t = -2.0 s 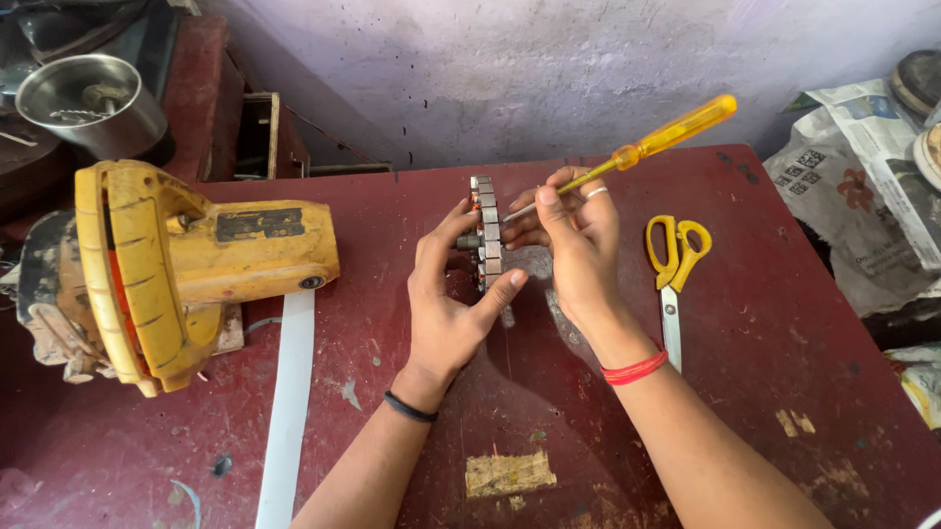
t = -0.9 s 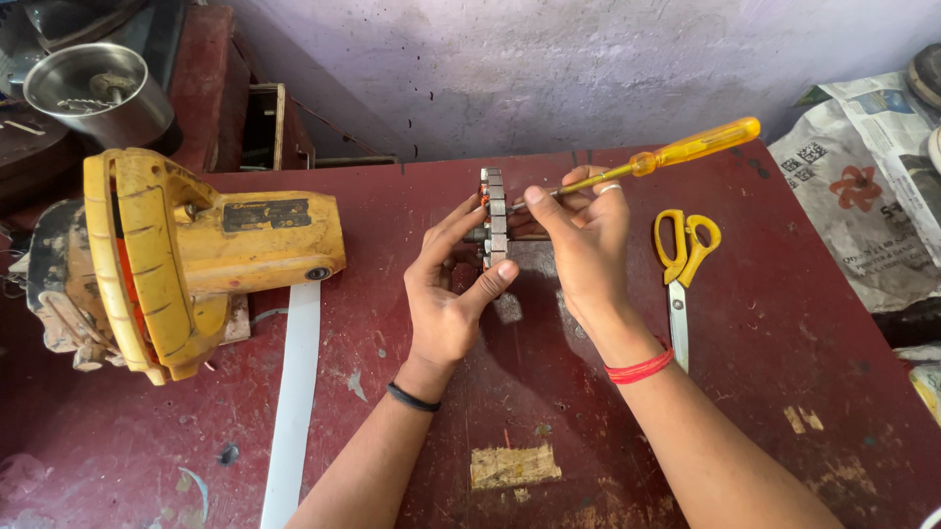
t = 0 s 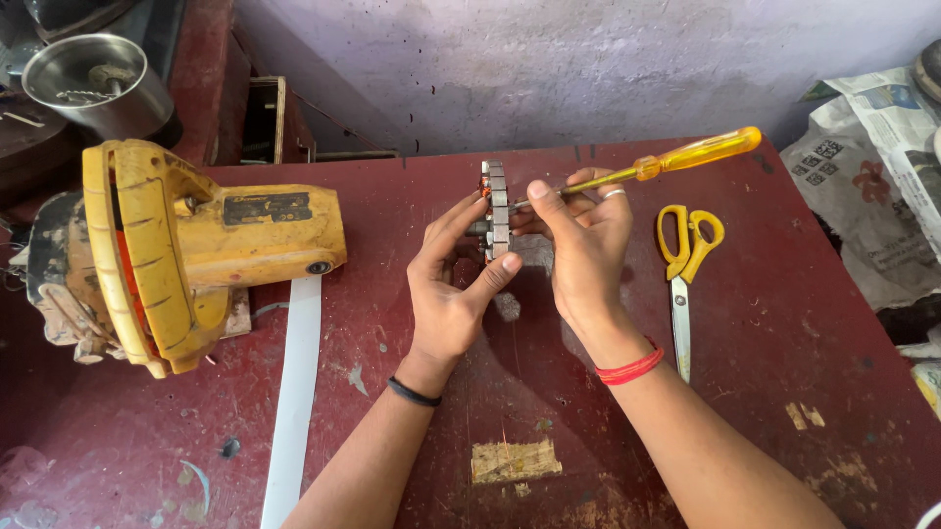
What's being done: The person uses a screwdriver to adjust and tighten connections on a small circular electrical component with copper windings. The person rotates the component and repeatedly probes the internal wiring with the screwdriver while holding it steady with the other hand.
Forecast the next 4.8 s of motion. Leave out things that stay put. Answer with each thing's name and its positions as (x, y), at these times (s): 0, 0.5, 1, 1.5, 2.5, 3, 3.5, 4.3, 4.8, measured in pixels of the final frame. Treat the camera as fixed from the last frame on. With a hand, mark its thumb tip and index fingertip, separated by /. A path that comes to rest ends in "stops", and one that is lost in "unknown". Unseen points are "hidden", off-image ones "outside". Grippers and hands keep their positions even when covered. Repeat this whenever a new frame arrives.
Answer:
round motor stator with copper windings: (496, 217) (496, 214) (497, 215) (497, 215) (502, 218) (500, 223) (463, 224) stops
yellow-handled screwdriver: (645, 168) (646, 178) (649, 183) (661, 183) (639, 190) (654, 187) (681, 218) (634, 204) (612, 263)
left hand: (517, 261)/(486, 199) (516, 259)/(485, 197) (518, 258)/(486, 199) (521, 260)/(487, 199) (537, 267)/(488, 199) (525, 267)/(487, 199) (455, 250)/(445, 206) (465, 233)/(451, 220) (468, 235)/(456, 225)
right hand: (541, 187)/(571, 178) (543, 189)/(569, 184) (544, 187)/(567, 184) (534, 192)/(571, 188) (541, 188)/(563, 188) (531, 201)/(564, 199) (533, 195)/(566, 193) (501, 215)/(526, 210) (491, 225)/(520, 238)

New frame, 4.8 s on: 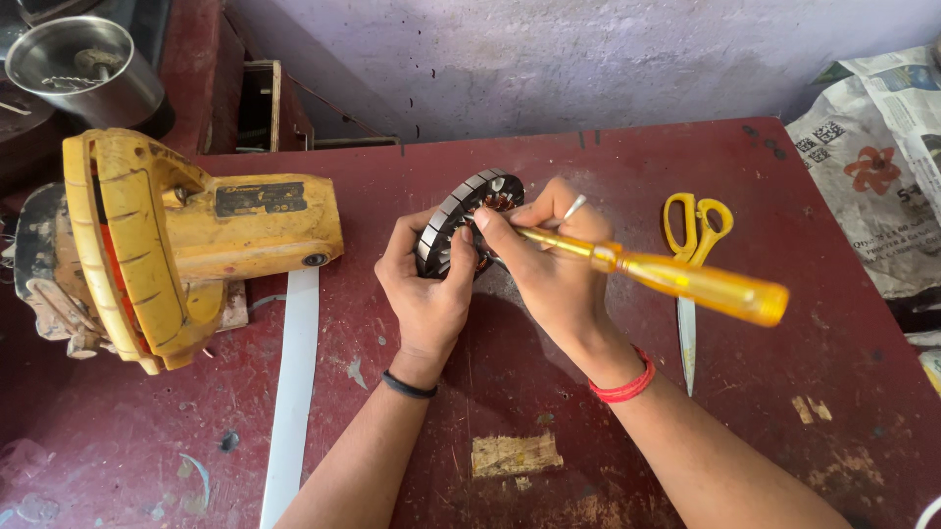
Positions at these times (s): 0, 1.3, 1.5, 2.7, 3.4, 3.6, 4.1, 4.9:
round motor stator with copper windings: (465, 223) (465, 225) (466, 226) (475, 224) (475, 236) (477, 236) (482, 233) (487, 230)
yellow-handled screwdriver: (615, 259) (598, 296) (597, 293) (658, 224) (650, 178) (646, 177) (652, 181) (660, 188)
left hand: (465, 230)/(453, 219) (471, 233)/(455, 229) (471, 232)/(454, 232) (469, 247)/(459, 196) (484, 254)/(462, 211) (493, 255)/(465, 209) (506, 253)/(474, 213) (508, 250)/(477, 206)
right hand: (489, 219)/(519, 233) (497, 217)/(508, 257) (494, 217)/(516, 258) (532, 195)/(524, 201) (524, 197)/(519, 197) (523, 195)/(521, 202) (522, 196)/(528, 212) (531, 190)/(542, 219)

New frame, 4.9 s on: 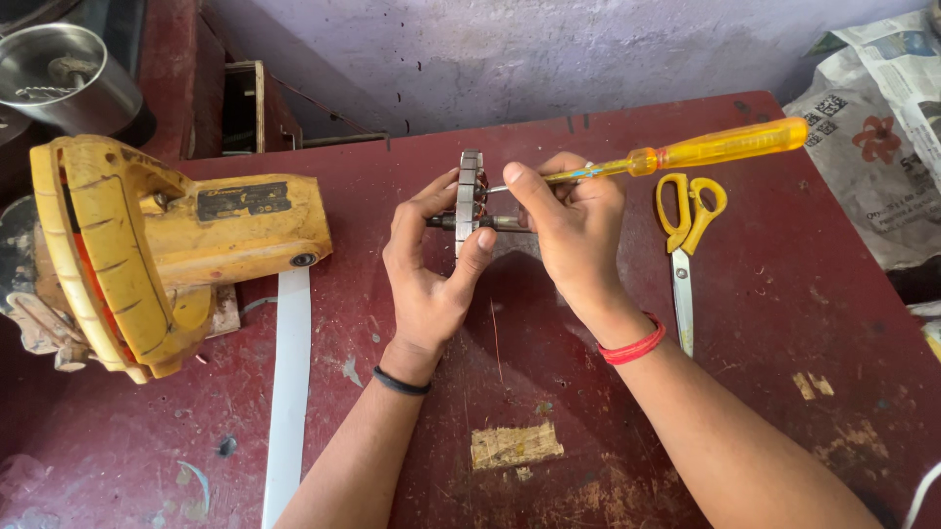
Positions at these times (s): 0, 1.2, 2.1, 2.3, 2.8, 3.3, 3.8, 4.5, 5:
round motor stator with copper windings: (470, 213) (475, 210) (461, 219) (466, 226) (454, 238) (454, 240) (456, 238) (455, 238) (475, 235)
yellow-handled screwdriver: (645, 160) (627, 158) (618, 151) (636, 140) (624, 174) (619, 171) (619, 170) (613, 166) (625, 154)
left hand: (493, 233)/(460, 189) (508, 246)/(458, 181) (498, 254)/(429, 166) (497, 266)/(438, 166) (451, 270)/(432, 166) (454, 270)/(437, 169) (458, 270)/(440, 169) (469, 269)/(442, 168) (507, 262)/(455, 177)
right hand: (515, 169)/(527, 200) (507, 169)/(514, 182) (501, 198)/(508, 202) (527, 170)/(535, 188) (487, 199)/(490, 204) (487, 198)/(495, 212) (493, 194)/(501, 210) (485, 199)/(489, 206) (503, 204)/(511, 215)

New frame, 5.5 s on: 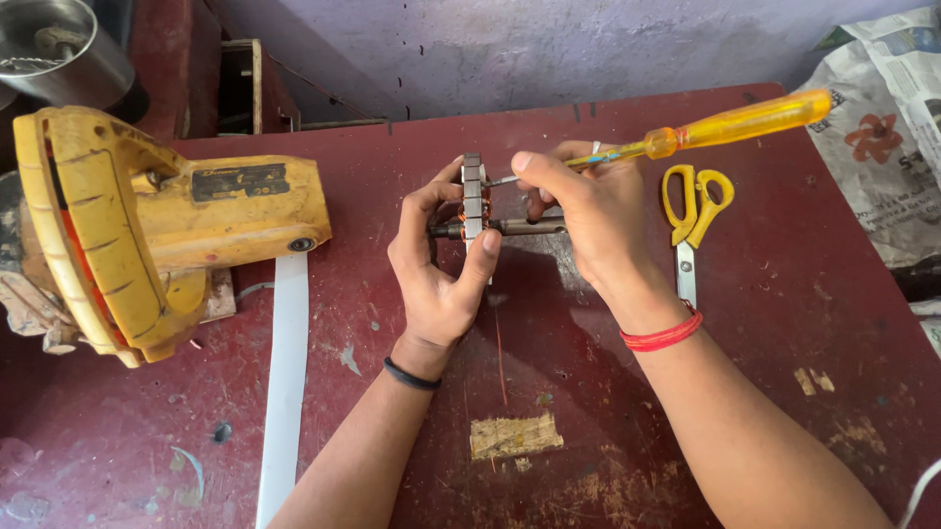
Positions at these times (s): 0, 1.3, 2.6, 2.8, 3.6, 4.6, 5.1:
round motor stator with copper windings: (473, 217) (475, 217) (475, 217) (472, 215) (475, 238) (496, 249) (485, 247)
yellow-handled screwdriver: (662, 143) (661, 148) (653, 158) (647, 156) (645, 155) (656, 161) (644, 169)
left hand: (495, 233)/(460, 193) (492, 231)/(461, 187) (492, 229)/(463, 197) (487, 227)/(462, 195) (454, 215)/(452, 155) (478, 218)/(464, 166) (475, 229)/(463, 153)
right hand: (524, 162)/(535, 184) (519, 166)/(526, 188) (503, 170)/(512, 194) (500, 174)/(511, 197) (494, 198)/(508, 216) (529, 218)/(534, 226) (519, 226)/(532, 240)

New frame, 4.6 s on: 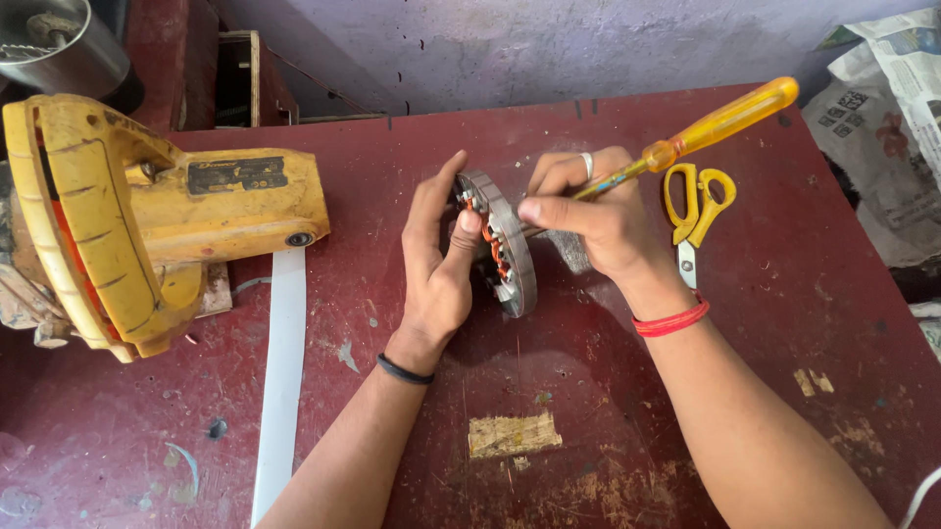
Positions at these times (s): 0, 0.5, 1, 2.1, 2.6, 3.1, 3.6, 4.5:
round motor stator with copper windings: (496, 242) (484, 240) (476, 243) (464, 225) (446, 222) (452, 226) (455, 231) (469, 228)
yellow-handled screwdriver: (660, 154) (647, 162) (650, 175) (670, 164) (639, 191) (632, 200) (629, 206) (662, 180)
left hand: (477, 211)/(464, 157) (475, 222)/(463, 144) (454, 235)/(468, 156) (445, 209)/(443, 150) (407, 208)/(448, 154) (418, 220)/(452, 155) (427, 226)/(454, 159) (447, 206)/(464, 155)
right hand: (530, 211)/(534, 220) (519, 220)/(532, 234) (509, 229)/(525, 241) (524, 214)/(520, 220) (492, 202)/(490, 209) (482, 210)/(486, 224) (481, 217)/(485, 229) (516, 197)/(518, 211)

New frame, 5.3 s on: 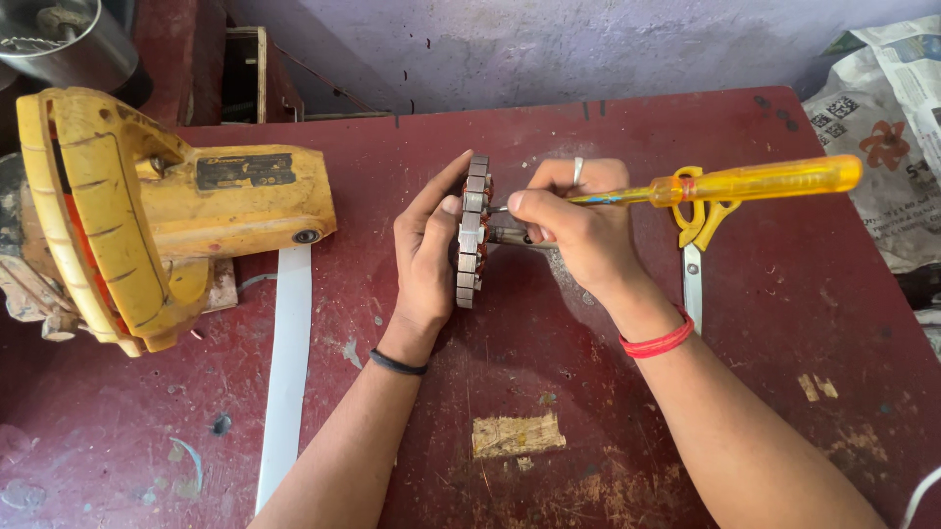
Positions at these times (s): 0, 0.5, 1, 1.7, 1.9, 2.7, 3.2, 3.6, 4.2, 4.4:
round motor stator with copper windings: (473, 231) (473, 225) (469, 218) (488, 210) (491, 208) (483, 211) (482, 225) stops
yellow-handled screwdriver: (670, 191) (670, 178) (660, 186) (647, 167) (650, 166) (663, 173) (660, 163) (666, 224) (686, 201) (694, 180)
left hand: (454, 200)/(471, 155) (452, 197)/(466, 153) (446, 184)/(466, 149) (461, 182)/(456, 135) (461, 183)/(459, 136) (462, 183)/(464, 140) (468, 187)/(462, 135) (462, 216)/(451, 125) (450, 207)/(453, 141) (456, 219)/(454, 146)
right hand: (518, 198)/(532, 222) (525, 191)/(531, 210) (507, 187)/(520, 214) (518, 175)/(513, 182) (522, 168)/(519, 183) (521, 174)/(529, 202) (516, 193)/(528, 217) (510, 217)/(531, 229) (516, 195)/(516, 214) (528, 189)/(528, 210)

